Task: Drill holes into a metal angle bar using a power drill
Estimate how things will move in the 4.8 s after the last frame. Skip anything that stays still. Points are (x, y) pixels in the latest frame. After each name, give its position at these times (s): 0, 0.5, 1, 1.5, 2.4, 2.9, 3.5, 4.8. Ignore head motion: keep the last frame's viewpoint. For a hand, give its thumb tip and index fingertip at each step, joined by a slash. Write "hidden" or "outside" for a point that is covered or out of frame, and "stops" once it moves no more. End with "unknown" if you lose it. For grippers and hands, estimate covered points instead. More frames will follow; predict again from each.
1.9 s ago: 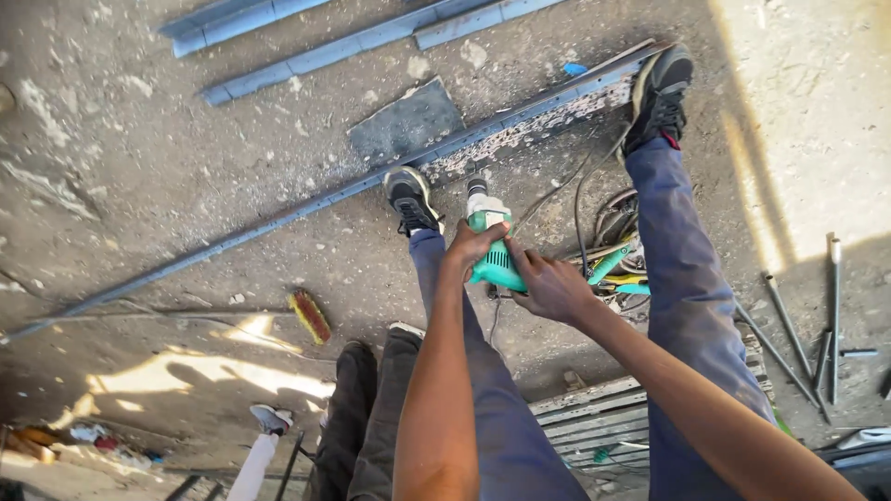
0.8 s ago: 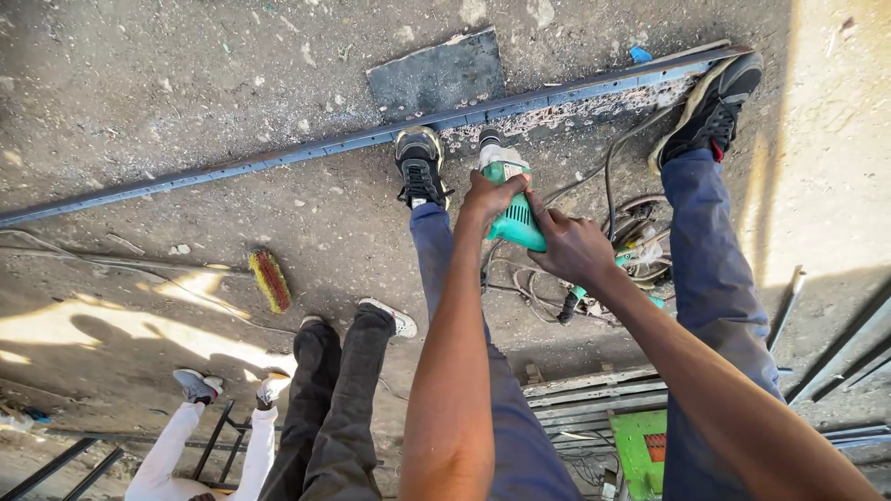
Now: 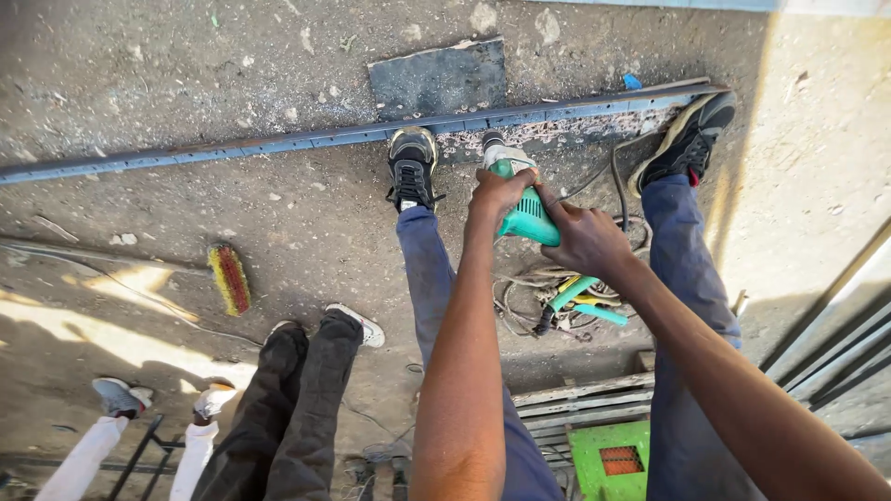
green and white power drill: (517, 196) (498, 186) (491, 194) (503, 189) (526, 182) (515, 179) (517, 186) (526, 182)
left hand: (533, 175)/(489, 180) (508, 162)/(482, 180) (496, 169)/(470, 172) (499, 184)/(497, 179) (535, 203)/(539, 196) (522, 201)/(534, 193) (517, 181)/(492, 174) (526, 185)/(525, 179)
right hand: (546, 249)/(540, 186) (536, 236)/(513, 169) (516, 243)/(505, 177) (507, 260)/(516, 206) (553, 243)/(551, 224) (530, 252)/(532, 201) (523, 258)/(534, 198) (538, 252)/(538, 193)

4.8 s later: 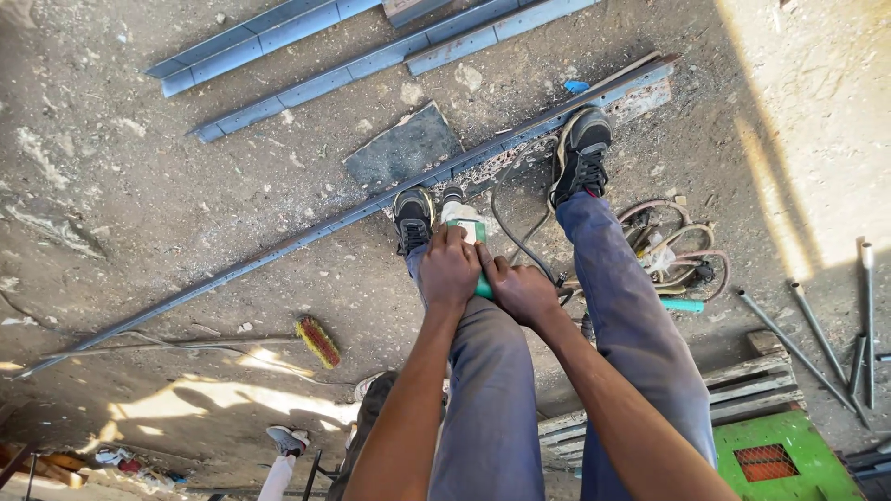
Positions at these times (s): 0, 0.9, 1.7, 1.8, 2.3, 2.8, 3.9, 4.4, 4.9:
right hand: (498, 295)/(481, 244) (477, 299)/(478, 242) (484, 298)/(474, 245) (485, 296)/(475, 245) (486, 286)/(473, 239) (486, 286)/(472, 245) (492, 279)/(477, 239) (495, 277)/(476, 235) (500, 272)/(480, 228)

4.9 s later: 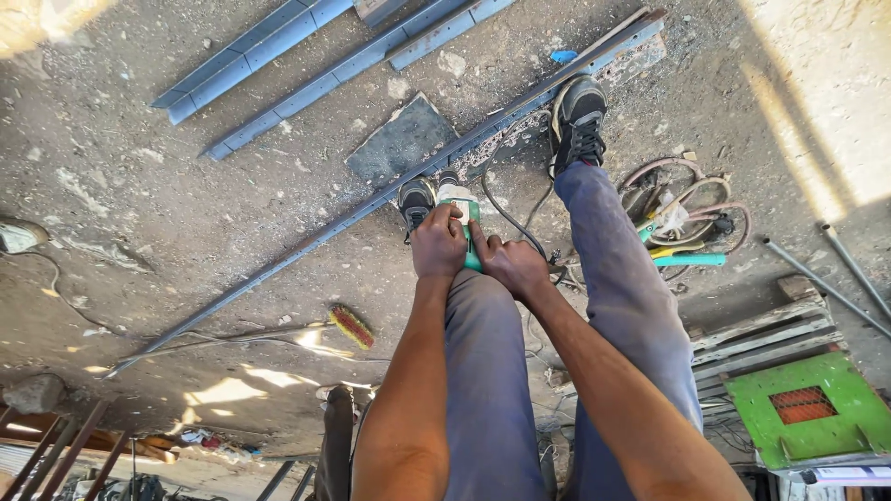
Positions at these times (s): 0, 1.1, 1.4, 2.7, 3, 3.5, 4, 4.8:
right hand: (497, 260)/(472, 220) (488, 256)/(470, 223) (486, 259)/(465, 223) (479, 265)/(465, 226) (478, 264)/(462, 224) (481, 264)/(465, 223) (483, 264)/(466, 226) (488, 261)/(469, 220)

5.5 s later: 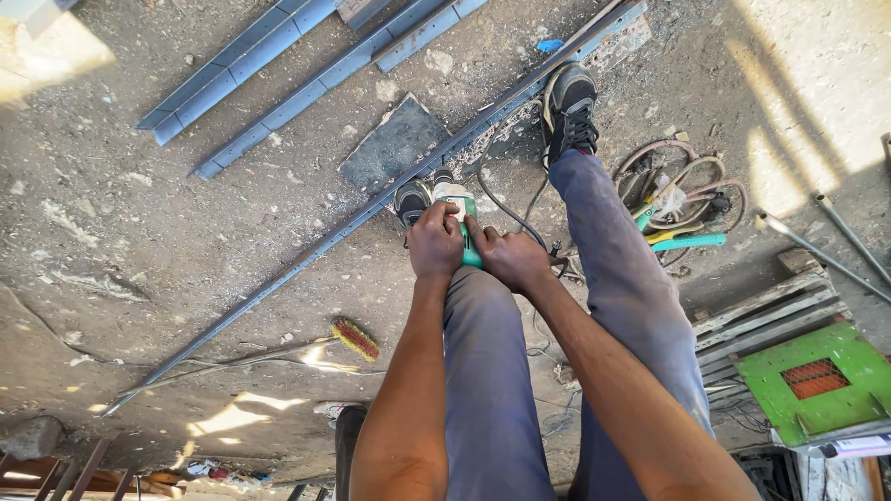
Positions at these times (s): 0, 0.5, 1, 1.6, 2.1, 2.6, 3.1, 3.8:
green and white power drill: (458, 214) (457, 218) (461, 218) (460, 218) (454, 221) (453, 225) (447, 225) (494, 293)
left hand: (446, 218)/(456, 214) (441, 221)/(453, 217) (444, 223)/(457, 220) (448, 225)/(459, 222) (450, 230)/(457, 225) (448, 232)/(454, 227) (442, 230)/(447, 225) (474, 269)/(467, 268)
right hand: (494, 253)/(469, 216) (489, 260)/(464, 217) (491, 260)/(470, 221) (495, 258)/(471, 220) (498, 264)/(485, 244) (498, 256)/(470, 226) (490, 260)/(462, 226) (517, 346)/(514, 291)

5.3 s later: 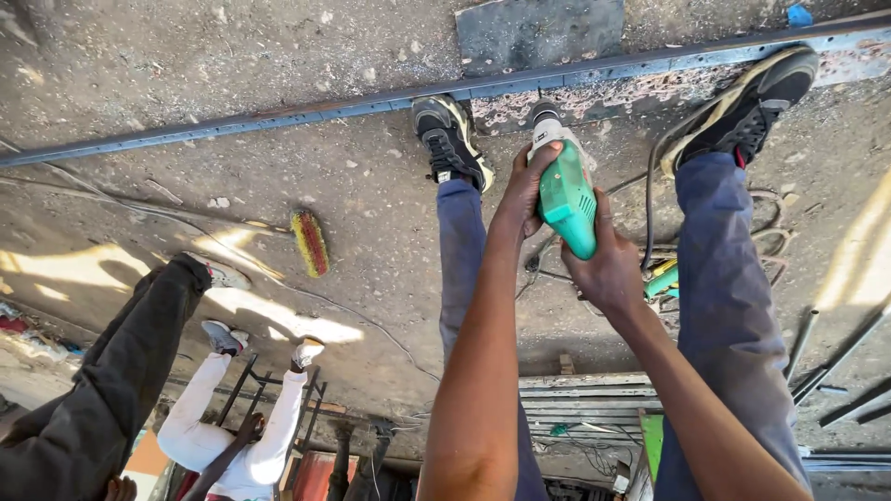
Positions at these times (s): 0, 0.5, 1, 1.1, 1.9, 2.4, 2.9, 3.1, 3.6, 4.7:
green and white power drill: (562, 181) (553, 178) (553, 177) (555, 176) (553, 176) (555, 176) (556, 176) (553, 174) (556, 166) (576, 150)
left hand: (562, 141)/(536, 141) (553, 137)/(529, 136) (554, 136)/(531, 135) (557, 135)/(531, 134) (552, 138)/(530, 138) (553, 136)/(530, 137) (555, 133)/(531, 134) (545, 132)/(523, 131) (552, 172)/(554, 166) (567, 166)/(576, 164)
right hand: (566, 245)/(598, 192) (555, 239)/(586, 186) (555, 240)/(587, 188) (556, 239)/(588, 186) (557, 242)/(586, 187) (558, 241)/(589, 186) (563, 241)/(589, 183) (557, 241)/(585, 181) (556, 250)/(574, 181) (607, 224)/(593, 167)

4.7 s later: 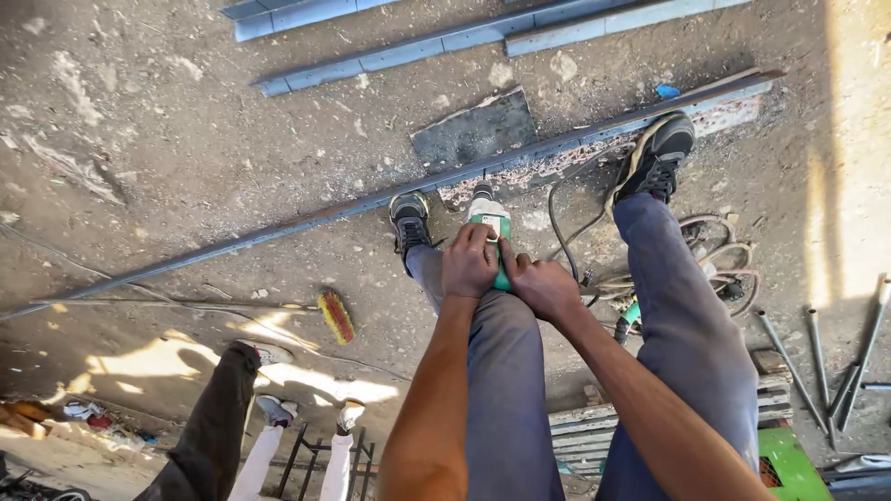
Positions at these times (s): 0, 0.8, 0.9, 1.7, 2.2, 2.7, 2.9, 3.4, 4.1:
left hand: (486, 244)/(492, 242) (504, 250)/(511, 247) (502, 250)/(509, 248) (500, 247)/(504, 248) (490, 248)/(498, 247) (490, 247)/(500, 247) (492, 246)/(501, 246) (490, 245)/(500, 246) (485, 243)/(497, 243)
right hand: (523, 279)/(504, 242) (530, 291)/(520, 262) (530, 291)/(520, 265) (516, 292)/(508, 247) (513, 290)/(506, 247) (515, 288)/(508, 244) stops

